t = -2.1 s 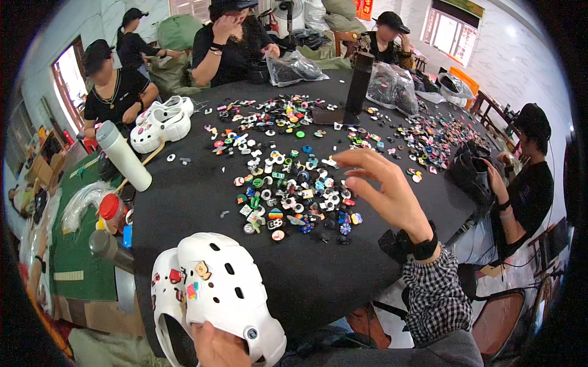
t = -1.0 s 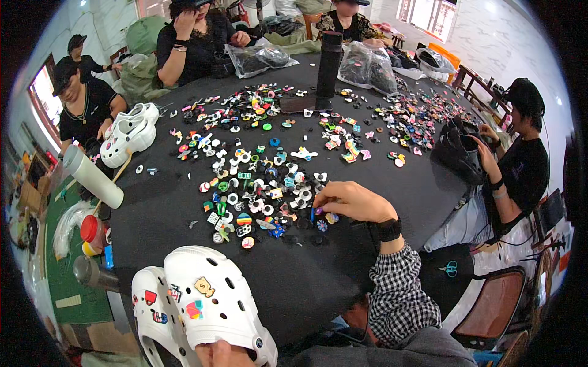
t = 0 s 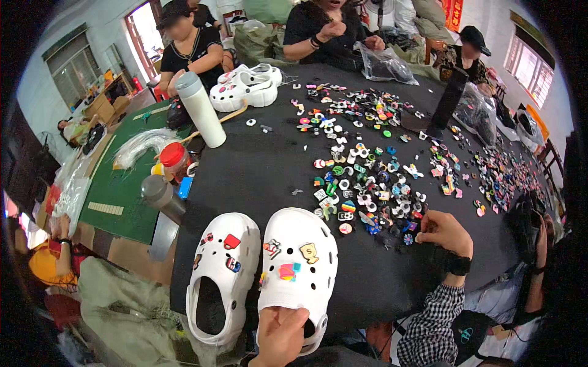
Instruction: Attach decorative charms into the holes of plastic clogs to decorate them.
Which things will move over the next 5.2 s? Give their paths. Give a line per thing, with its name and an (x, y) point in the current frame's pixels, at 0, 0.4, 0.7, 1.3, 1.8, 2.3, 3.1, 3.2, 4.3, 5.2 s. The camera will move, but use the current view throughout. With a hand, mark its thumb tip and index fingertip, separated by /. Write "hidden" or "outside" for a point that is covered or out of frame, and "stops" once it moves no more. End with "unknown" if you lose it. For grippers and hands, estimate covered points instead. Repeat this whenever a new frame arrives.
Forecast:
white clog with money bag charm: (298, 271) (304, 272) (312, 276) (320, 282) (322, 288) (324, 290) (322, 327) stops
yellow and blue charm: (419, 239) (422, 217) (427, 202) (351, 309) (345, 319) (343, 323) (323, 365) outside hidden hidden
left hand: (301, 314)/(298, 306) (316, 317)/(300, 326) (331, 319)/(321, 325) (342, 329)/(342, 308) (336, 338)/(334, 320) (335, 342)/(334, 330) outside/(320, 355) (317, 362)/(318, 346) (322, 350)/(324, 342) (323, 352)/(326, 342)
right hand: (419, 239)/(424, 230) (424, 219)/(427, 214) (431, 200)/(433, 196) (358, 309)/(358, 299) (353, 319)/(354, 310) (348, 326)/(351, 314) (327, 363)/(334, 354) (324, 365)/(333, 359) (330, 344)/(383, 310) (327, 347)/(383, 306)

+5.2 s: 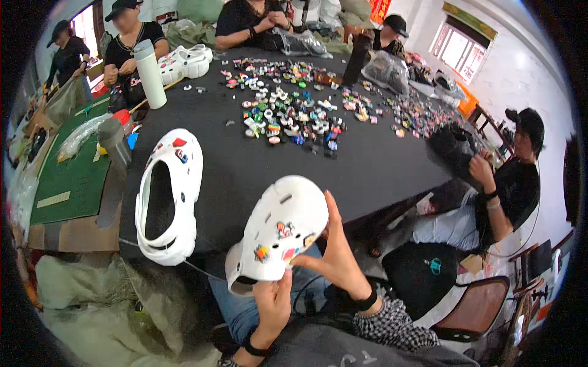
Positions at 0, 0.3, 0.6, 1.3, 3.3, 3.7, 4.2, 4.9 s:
white clog with money bag charm: (278, 234) (270, 233) (259, 229) (267, 218) (262, 188) (255, 194) (253, 194) (261, 188)
white clog with brown figure charm: (169, 195) (169, 195) (169, 195) (169, 195) (180, 210) (176, 216) (176, 217) (215, 218)
yellow and blue charm: hidden (280, 263) (270, 254) (289, 235) (271, 135) (259, 143) (256, 144) hidden
red handbag charm: (179, 142) (179, 142) (179, 142) (179, 142) (188, 178) (177, 189) (176, 185) (230, 202)
blue, red and black charm: (181, 156) (181, 156) (181, 156) (181, 156) (198, 202) (188, 214) (190, 205) (241, 228)
left hand: (288, 271)/(287, 261) (271, 276)/(270, 256) (262, 271)/(256, 245) (279, 255)/(276, 232) (214, 284)/(208, 279) (206, 276)/(192, 261) (176, 255)/(178, 234) (226, 257)/(225, 249)
right hand: (290, 261)/(328, 194) (283, 264)/(315, 203) (280, 270)/(306, 213) (286, 270)/(308, 216) (307, 205)/(288, 153) (289, 188)/(274, 153) (287, 200)/(270, 162) (301, 187)/(288, 166)

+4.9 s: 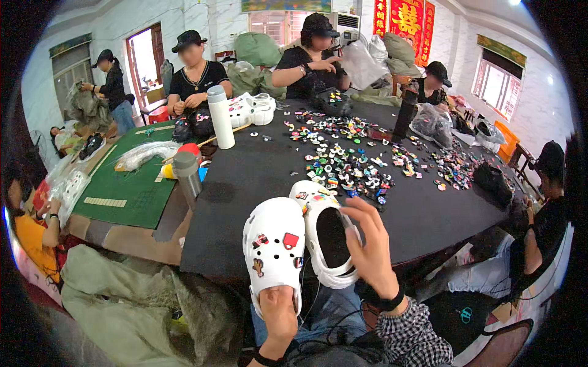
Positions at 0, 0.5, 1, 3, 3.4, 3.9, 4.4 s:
white clog with brown figure charm: (274, 252) (268, 265) (271, 266) (266, 248) (280, 262) (264, 273) (250, 266)
red handbag charm: (290, 240) (289, 276) (292, 283) (281, 237) (322, 265) hidden hidden
blue, red and black charm: (298, 262) (306, 297) hidden hidden hidden hidden hidden
left hand: (282, 283)/(281, 278) (288, 321)/(278, 297) (277, 320)/(269, 302) (273, 284)/(276, 284) (317, 311)/(301, 283) (306, 326)/(298, 304) (248, 316)/(253, 298)
right hand: (353, 233)/(345, 216) (284, 304)/(314, 281) (299, 300)/(313, 294) (358, 219)/(361, 203) (304, 276)/(334, 268) (311, 281)/(329, 279) (306, 298)/(320, 286)

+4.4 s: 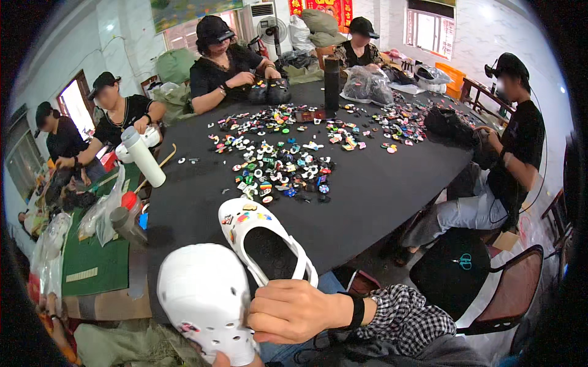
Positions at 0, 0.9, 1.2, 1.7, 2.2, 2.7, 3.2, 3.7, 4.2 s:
white clog with brown figure charm: (208, 303) (192, 277) (189, 279) (187, 281) (188, 277) (192, 291) (189, 295) (189, 285) (182, 278)
left hand: (222, 352)/(220, 333) (211, 317)/(197, 302) (201, 323)/(198, 307) (202, 325)/(188, 319) (204, 320)/(191, 312) (204, 343)/(185, 338) (204, 348)/(183, 345) (206, 334)/(183, 328) (195, 333)/(182, 326)
right hand: (253, 333)/(261, 320) (307, 123)/(307, 139) (288, 142)/(295, 144) (299, 156)/(300, 152) (289, 170)/(282, 167) (298, 162)/(291, 158) (304, 160)/(300, 157) (310, 161)/(304, 163) (339, 152)/(336, 153)

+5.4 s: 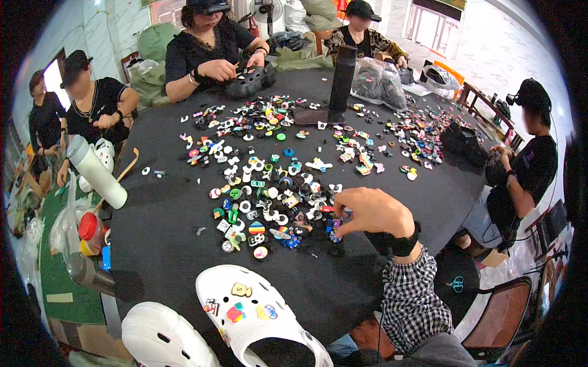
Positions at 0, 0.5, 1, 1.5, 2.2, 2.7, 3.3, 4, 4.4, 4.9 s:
white clog with brown figure charm: (167, 339) (167, 345) (184, 358) (194, 362) (224, 365) outside outside (240, 362) (239, 365) outside
round blue pinwheel charm: (334, 236) (323, 230) (298, 225) (295, 216) outside outside outside outside outside outside
right hand: (337, 232)/(342, 215) (331, 233)/(323, 216) (309, 222)/(305, 217) (311, 209)/(303, 208) outside outside outside outside outside outside

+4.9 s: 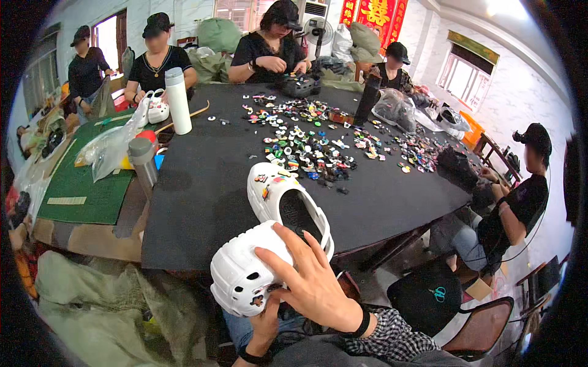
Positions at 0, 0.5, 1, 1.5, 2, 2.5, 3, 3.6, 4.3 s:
white clog with brown figure charm: (250, 269) (253, 270) (249, 266) (227, 253) (223, 253) stops
round blue pinwheel charm: (274, 287) (263, 283) (252, 279) (241, 275) (235, 274) (215, 270) (215, 261) (213, 266) (214, 267)
left hand: (273, 293)/(267, 280) (272, 292)/(270, 281) (270, 296)/(261, 281) (254, 303)/(231, 275) (263, 293)/(252, 274) (255, 290)/(241, 274) (252, 290)/(238, 276) (253, 292)/(240, 280) (253, 290)/(242, 282)
right hand: (279, 292)/(260, 247) (280, 288)/(262, 251) (274, 290)/(257, 245) (244, 278)/(244, 223) (249, 274)/(246, 225) (322, 225)/(319, 216) (344, 154)/(340, 152) (320, 178)/(317, 169) (319, 180)/(316, 174)

